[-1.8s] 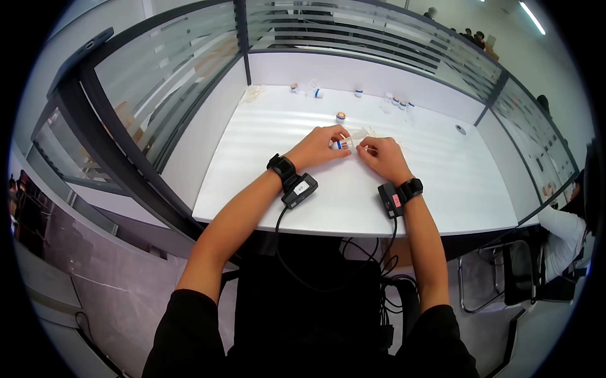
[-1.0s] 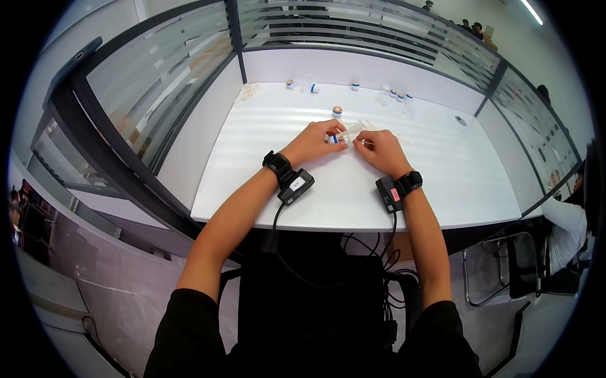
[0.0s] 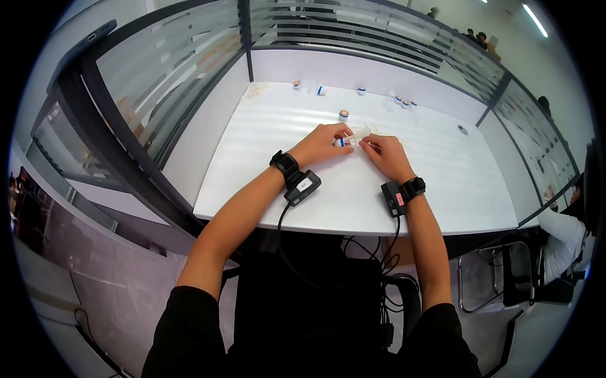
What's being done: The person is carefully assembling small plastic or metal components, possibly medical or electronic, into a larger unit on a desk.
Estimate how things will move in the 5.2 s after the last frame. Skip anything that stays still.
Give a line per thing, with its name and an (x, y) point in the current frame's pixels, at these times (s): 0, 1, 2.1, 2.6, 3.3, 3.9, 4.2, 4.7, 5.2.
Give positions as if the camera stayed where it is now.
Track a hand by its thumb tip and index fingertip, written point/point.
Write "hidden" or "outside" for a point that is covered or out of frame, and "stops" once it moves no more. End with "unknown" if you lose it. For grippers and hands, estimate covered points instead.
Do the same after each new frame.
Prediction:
clear toothpick holder with blue band: (347, 142) (342, 128) (347, 127) (349, 135) stops
wooden toothpick: hidden (369, 130) (365, 133) (360, 140) (361, 141) (356, 144) hidden hidden hidden
left hand: (353, 150)/(350, 139) (348, 136)/(342, 123) (351, 134)/(346, 124) (354, 147)/(348, 133) (348, 142)/(344, 128) (344, 146)/(344, 132) stops
right hand: (363, 143)/(365, 142) (373, 137)/(377, 137) (368, 139)/(370, 137) (363, 142)/(364, 141) (367, 140)/(365, 140) (360, 145)/(362, 146) (360, 145)/(365, 150) stops

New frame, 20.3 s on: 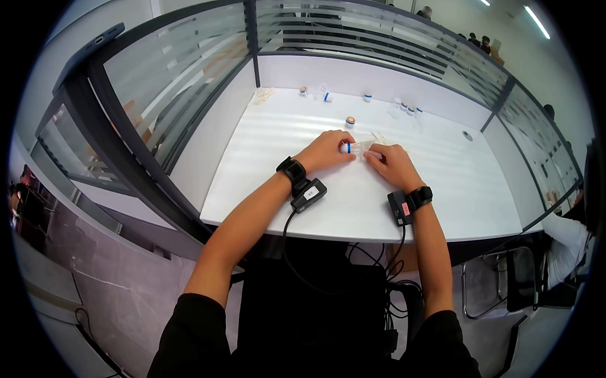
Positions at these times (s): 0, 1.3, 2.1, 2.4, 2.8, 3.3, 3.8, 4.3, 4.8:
clear toothpick holder with blue band: (355, 148) (355, 148) (349, 139) (348, 141) (346, 140) (346, 145) (345, 142) (341, 137) (345, 140)
left hand: (355, 158)/(352, 144) (355, 157)/(352, 144) (347, 147)/(350, 134) (346, 147)/(348, 133) (347, 146)/(344, 133) (349, 151)/(344, 136) (348, 141)/(345, 132) (340, 136)/(343, 129) (345, 142)/(348, 131)
right hand: (368, 156)/(371, 157) (371, 151)/(373, 155) (370, 151)/(372, 155) (371, 149)/(374, 155) (368, 150)/(374, 157) (368, 150)/(376, 160) (365, 149)/(374, 168) (363, 148)/(372, 169) unknown

